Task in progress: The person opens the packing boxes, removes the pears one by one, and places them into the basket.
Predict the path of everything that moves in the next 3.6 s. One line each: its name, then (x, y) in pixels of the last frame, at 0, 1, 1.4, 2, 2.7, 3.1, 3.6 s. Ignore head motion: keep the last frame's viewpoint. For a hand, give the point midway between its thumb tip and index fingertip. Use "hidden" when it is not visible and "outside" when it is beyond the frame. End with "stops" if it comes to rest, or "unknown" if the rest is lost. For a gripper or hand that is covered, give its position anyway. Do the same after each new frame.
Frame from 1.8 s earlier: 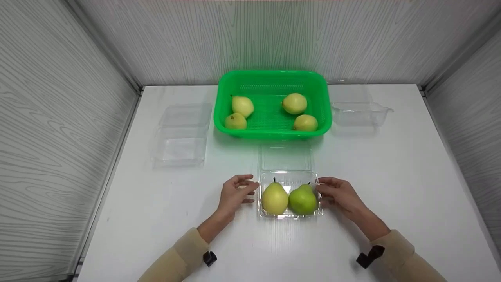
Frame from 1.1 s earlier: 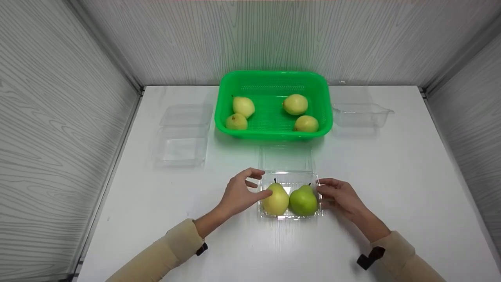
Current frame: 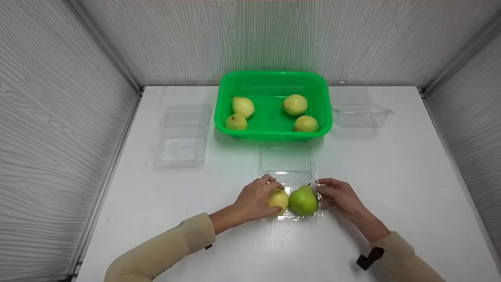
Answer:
yellow pear: (276, 201) (277, 200) (277, 199) (278, 189) (271, 144) (271, 123) (267, 117)
left hand: (279, 196) (279, 198) (279, 197) (279, 189) (273, 143) (273, 120) (269, 113)

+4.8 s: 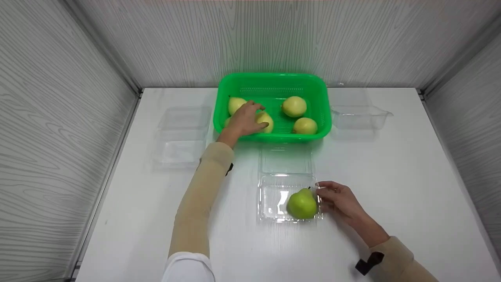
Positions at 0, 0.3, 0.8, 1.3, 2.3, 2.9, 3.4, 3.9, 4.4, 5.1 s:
green pear: (302, 204) (302, 204) (302, 204) (302, 204) (302, 205) (302, 205) (303, 205) (303, 204) (304, 196) (300, 156)
left hand: (264, 113) (269, 112) (287, 128) (300, 162) (302, 202) (303, 204) (305, 204) (303, 203) (302, 194) (298, 158)

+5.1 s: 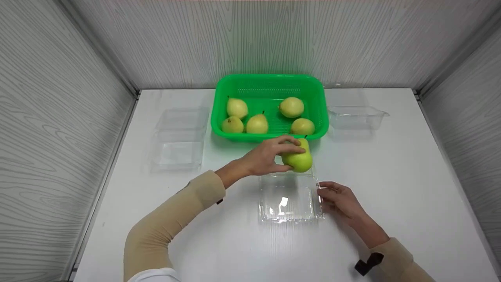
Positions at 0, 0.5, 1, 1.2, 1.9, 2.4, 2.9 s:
green pear: (297, 157) (289, 130) (282, 122) (282, 120) (281, 122) (279, 123) (280, 126)
left hand: (295, 158) (289, 130) (282, 118) (282, 115) (281, 117) (278, 119) (277, 120)

